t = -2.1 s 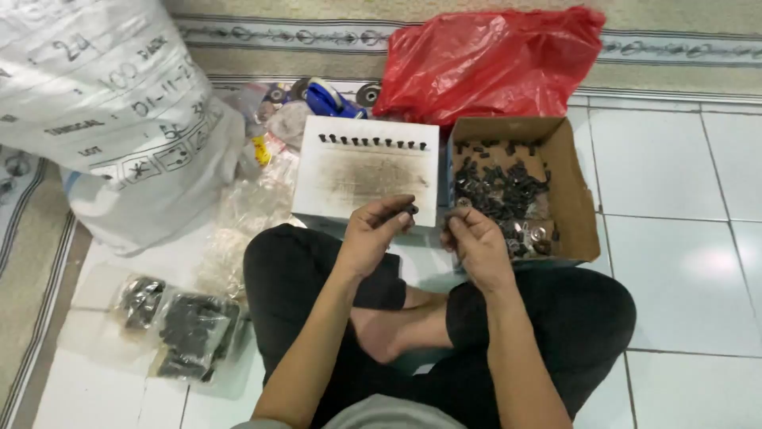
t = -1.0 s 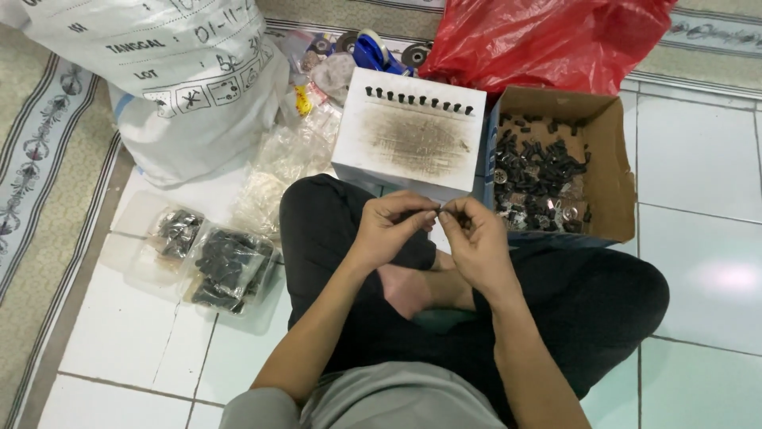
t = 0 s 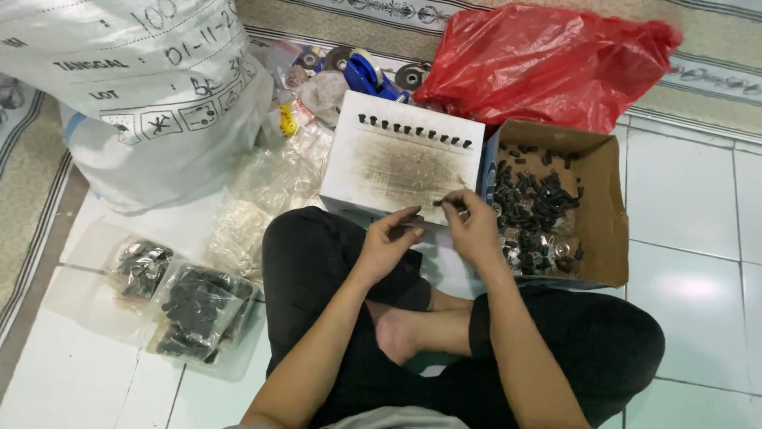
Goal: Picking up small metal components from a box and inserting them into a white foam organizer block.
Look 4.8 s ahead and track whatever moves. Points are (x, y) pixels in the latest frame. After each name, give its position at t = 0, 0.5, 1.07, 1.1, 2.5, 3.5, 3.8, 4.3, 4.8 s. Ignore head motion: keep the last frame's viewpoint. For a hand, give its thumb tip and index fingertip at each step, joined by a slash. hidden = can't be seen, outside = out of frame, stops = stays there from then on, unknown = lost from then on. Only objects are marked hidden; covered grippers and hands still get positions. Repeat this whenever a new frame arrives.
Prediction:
small black metal component: (439, 203) (465, 155) (461, 160) (462, 160) (468, 159) stops
left hand: (425, 233)/(421, 211) (420, 232)/(420, 220) (418, 232)/(419, 219) (418, 232)/(418, 219) (415, 229)/(413, 219) (533, 216)/(534, 207) (547, 208)/(546, 207) (560, 206)/(565, 202) (543, 212)/(539, 212)
right hand: (443, 204)/(445, 199) (466, 156)/(464, 152) (465, 160)/(463, 152) (465, 160)/(463, 152) (496, 172)/(499, 160) (560, 240)/(571, 230) (579, 232)/(584, 226) (563, 216)/(560, 217) (547, 217)/(548, 221)

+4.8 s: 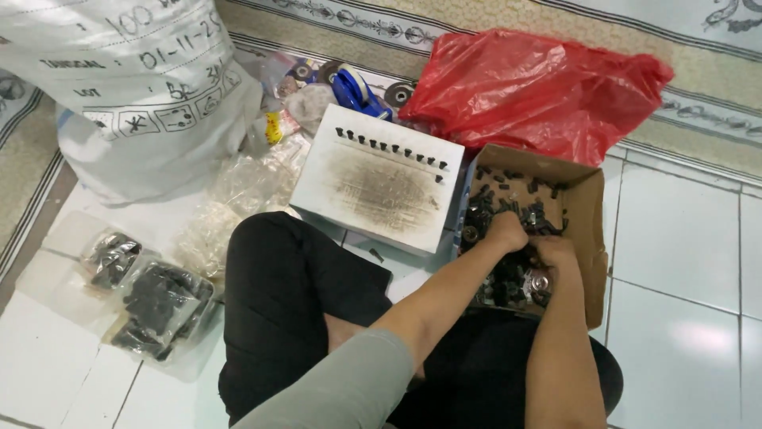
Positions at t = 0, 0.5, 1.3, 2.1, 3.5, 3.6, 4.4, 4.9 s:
small black metal component: hidden hidden (456, 211) (448, 207) (437, 170) stops
left hand: (522, 234)/(519, 235) (530, 220)/(530, 215) (449, 210)/(453, 202) (440, 207)/(445, 199) (425, 190)/(432, 179) (434, 197)/(443, 188) (514, 207)/(510, 212) (521, 219)/(523, 220)
right hand: (526, 240)/(529, 244) (546, 219)/(551, 223) (465, 207)/(461, 208) (448, 206)/(448, 207) (491, 179)/(495, 173) (529, 204)/(532, 196) (536, 244)/(541, 236) (527, 240)/(537, 233)

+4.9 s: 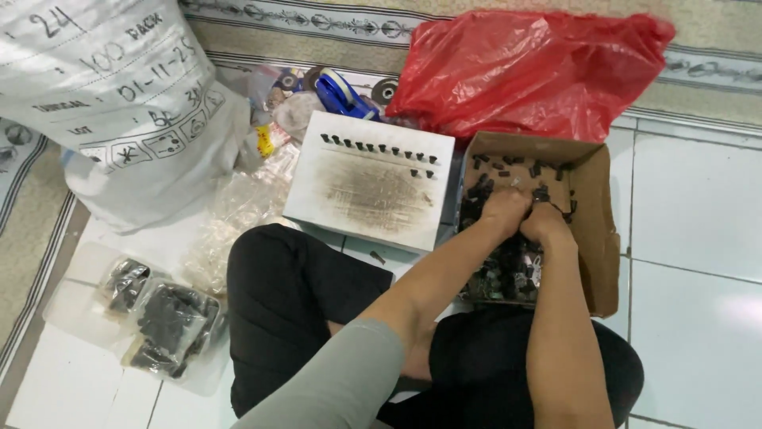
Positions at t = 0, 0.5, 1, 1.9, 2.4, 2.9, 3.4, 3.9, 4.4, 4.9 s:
small black metal component: hidden hidden hidden (395, 158) (398, 151) (397, 151) (398, 146) (397, 143) (410, 152) (406, 155)
left hand: (513, 205)/(515, 206) (522, 210)/(514, 210) (518, 202)/(517, 211) (388, 161)/(394, 153) (385, 152)/(391, 144) (385, 154)/(390, 146) (387, 150)/(393, 141) (389, 141)/(392, 134) (387, 161)/(394, 145) (392, 171)/(401, 155)
right hand: (519, 227)/(531, 218) (526, 210)/(530, 214) (517, 224)/(531, 232) (447, 173)/(448, 170) (405, 152)/(405, 147) (398, 155)/(398, 153) (400, 151)/(402, 146) (399, 137)/(400, 132) (414, 150)/(413, 147) (419, 160)/(417, 153)

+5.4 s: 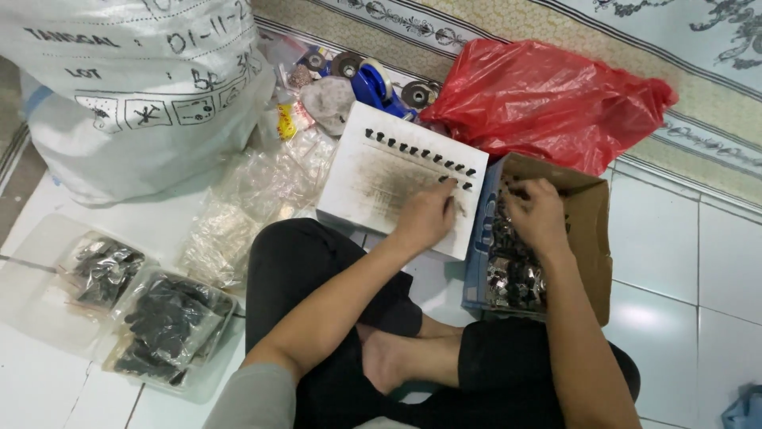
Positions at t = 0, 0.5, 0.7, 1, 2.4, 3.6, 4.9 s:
small black metal component: hidden hidden hidden hidden (544, 229) (458, 183) (457, 171)
left hand: (451, 203)/(456, 185) (527, 223)/(522, 232) (522, 222)/(516, 229) (540, 226)/(536, 229) (545, 233)/(544, 228) (449, 179)/(453, 171) (433, 183)/(440, 168)
right hand: (504, 194)/(511, 190) (535, 258)/(534, 251) (531, 248)/(530, 239) (540, 244)/(541, 240) (550, 237)/(550, 238) (469, 181)/(467, 182) (465, 172)/(466, 165)

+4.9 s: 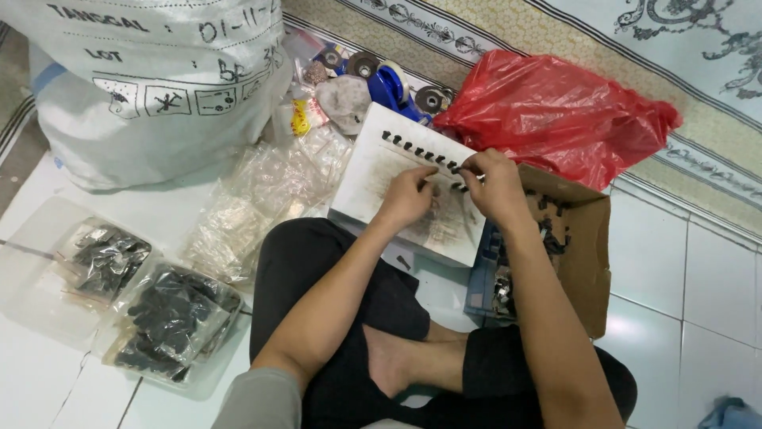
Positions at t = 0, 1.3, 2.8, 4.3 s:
left hand: (432, 182)/(439, 168) (523, 249)/(531, 237) (532, 255)/(526, 257) (450, 166)/(455, 161)
right hand: (463, 173)/(465, 167) (538, 253)/(551, 252) (528, 240)/(530, 256) (473, 173)/(471, 171)

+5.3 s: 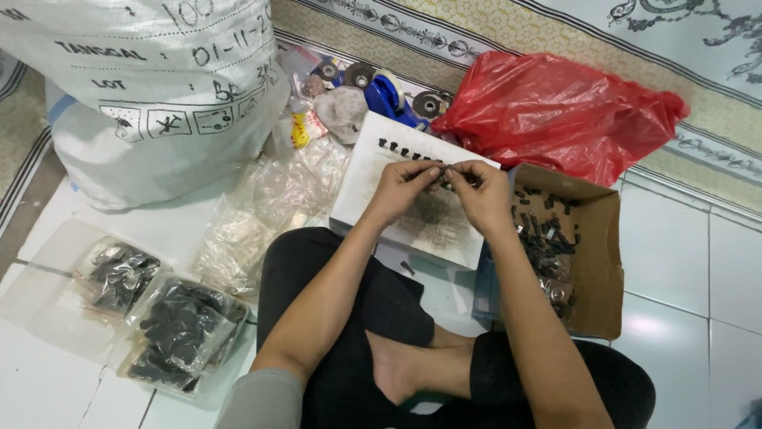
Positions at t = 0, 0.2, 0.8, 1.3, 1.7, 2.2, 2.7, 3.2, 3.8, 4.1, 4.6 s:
small black metal component: (444, 170) (444, 161) (433, 177) stops
left hand: (439, 168)/(444, 162) (439, 163)/(444, 154) (417, 189)/(424, 174) (423, 195)/(427, 180) (425, 194)/(424, 179) (494, 219)/(500, 210) (530, 226)/(527, 231) (537, 245)/(531, 252) (508, 238)/(513, 238) (520, 248)/(517, 243) (549, 238)/(545, 240)
right hand: (448, 170)/(451, 168) (445, 164)/(447, 155) (438, 180)/(440, 176) (435, 186)/(438, 178) (476, 181)/(482, 172) (550, 252)/(555, 251) (566, 273)/(566, 275) (559, 270)/(565, 280) (633, 316)/(617, 313) (633, 307)/(618, 305) (594, 271)/(589, 271)

